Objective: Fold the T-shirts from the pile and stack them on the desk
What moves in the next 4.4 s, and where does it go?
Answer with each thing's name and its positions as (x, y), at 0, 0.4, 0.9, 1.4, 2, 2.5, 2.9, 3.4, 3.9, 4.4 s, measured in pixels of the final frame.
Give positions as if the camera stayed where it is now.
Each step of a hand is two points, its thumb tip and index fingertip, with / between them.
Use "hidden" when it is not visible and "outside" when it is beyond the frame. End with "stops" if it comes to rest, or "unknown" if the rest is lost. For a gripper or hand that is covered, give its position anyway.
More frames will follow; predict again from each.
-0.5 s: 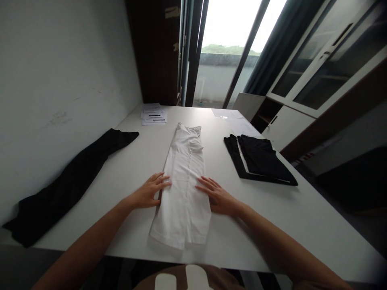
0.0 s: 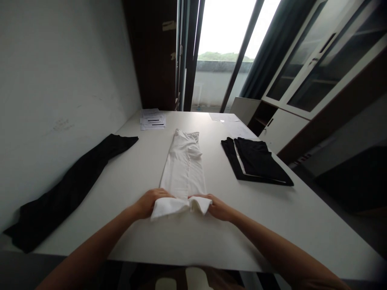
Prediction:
white T-shirt: (184, 176) (187, 195) (185, 177) (184, 170) stops
left hand: (168, 206)/(175, 202) (172, 220)/(176, 220) (177, 156)/(175, 155) (173, 142)/(170, 142) (178, 154)/(178, 150) (176, 151)/(174, 146) (182, 188)/(186, 176) (208, 213)/(216, 195) (204, 207)/(211, 192) (204, 205)/(210, 198)
right hand: (198, 205)/(189, 203) (211, 214)/(200, 218) (199, 154)/(189, 159) (198, 143)/(197, 141) (185, 153)/(184, 148) (196, 151)/(198, 145) (198, 166)/(197, 162) (190, 159)/(190, 153) (191, 154)/(191, 148) (192, 155)/(192, 148)

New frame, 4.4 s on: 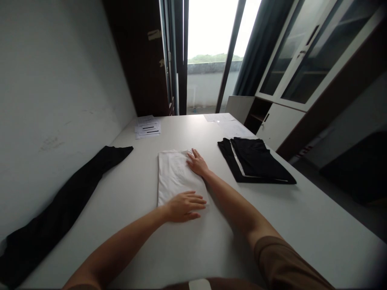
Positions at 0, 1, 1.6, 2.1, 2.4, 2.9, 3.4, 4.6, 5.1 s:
left hand: (201, 217)/(208, 208) (170, 177)/(166, 169) (180, 185)/(178, 174) (181, 186)/(180, 175) (179, 182)/(179, 172) (182, 162)/(182, 156) (181, 161)/(180, 155) (173, 173)/(169, 165) (173, 175)/(171, 165)
right hand: (187, 162)/(187, 155) (182, 187)/(182, 172) (189, 177)/(190, 168) (190, 170)/(188, 164) (189, 166)/(189, 159) (188, 170)/(189, 160) (185, 163)/(186, 155) (185, 162)/(186, 156) (188, 165)/(190, 159)

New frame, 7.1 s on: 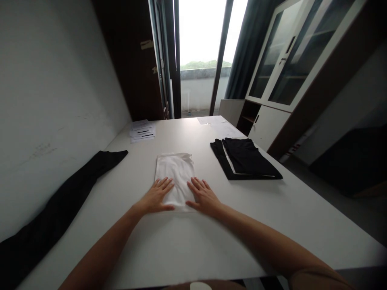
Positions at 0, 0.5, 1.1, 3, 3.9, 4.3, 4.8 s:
white T-shirt: (175, 180) (175, 176) (175, 178) (245, 161) (249, 162) stops
black Nike T-shirt: (59, 209) (59, 209) (59, 209) (59, 209) (60, 205) (108, 191) (184, 199)
left hand: (174, 210)/(177, 185) (173, 206)/(174, 184) (186, 205)/(185, 200) (189, 223)/(197, 206) (89, 191)/(87, 188) (149, 177)/(149, 173) (172, 170)/(171, 168)
right hand: (186, 205)/(187, 184) (183, 206)/(183, 184) (200, 172)/(195, 172) (246, 153)/(247, 151) (220, 159)/(220, 155) (196, 163)/(195, 160) (195, 163)/(196, 159)

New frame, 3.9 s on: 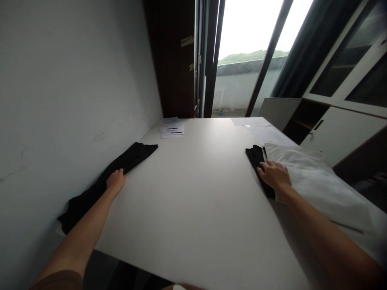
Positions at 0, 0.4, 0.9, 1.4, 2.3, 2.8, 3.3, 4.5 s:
black Nike T-shirt: (106, 182) (144, 179) (211, 208) (201, 215) stops
left hand: (125, 174)/(123, 171) (175, 173)/(175, 169) (198, 171)/(197, 168) (193, 165)/(197, 167) (190, 166)/(192, 162) (198, 167)/(202, 166) (189, 162)/(190, 163) (190, 160)/(197, 164)
right hand: (256, 168)/(257, 163) (225, 168)/(225, 165) (224, 168)/(226, 163) (202, 176)/(197, 168) unknown

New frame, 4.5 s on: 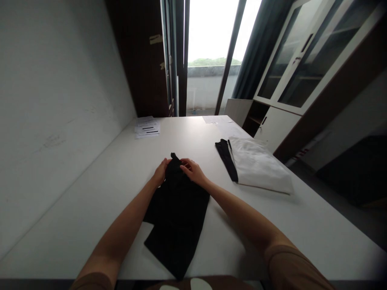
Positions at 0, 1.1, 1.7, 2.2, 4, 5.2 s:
black Nike T-shirt: (178, 209) (176, 203) (177, 201) (173, 184) (184, 182) (168, 176)
left hand: (167, 158)/(175, 161) (158, 161)/(153, 159) (163, 170)/(162, 170) (147, 164)/(147, 162) (191, 180)/(189, 176) (167, 173)/(167, 175)
right hand: (182, 166)/(181, 163) (205, 154)/(205, 152) (196, 163)/(195, 162) (210, 155)/(210, 154) (221, 152)/(215, 152) (181, 191)/(176, 185)

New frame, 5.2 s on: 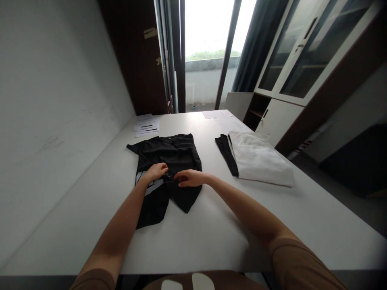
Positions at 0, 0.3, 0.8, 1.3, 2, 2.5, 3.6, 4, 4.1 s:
black Nike T-shirt: (168, 173) (168, 173) (173, 185) (173, 190) (170, 192) (169, 195) (169, 192) stops
left hand: (166, 170)/(167, 172) (167, 168)/(166, 171) (166, 175)/(166, 175) (166, 185)/(167, 173) (142, 160)/(143, 157) (134, 154)/(134, 152) (149, 151)/(146, 148) stops
right hand: (181, 187)/(176, 182) (173, 199)/(168, 192) (184, 209)/(183, 213) (176, 167)/(175, 160) (191, 153)/(189, 151) (187, 159)/(186, 154) (199, 147)/(202, 142) (203, 150)/(205, 146) (203, 150)/(205, 146)

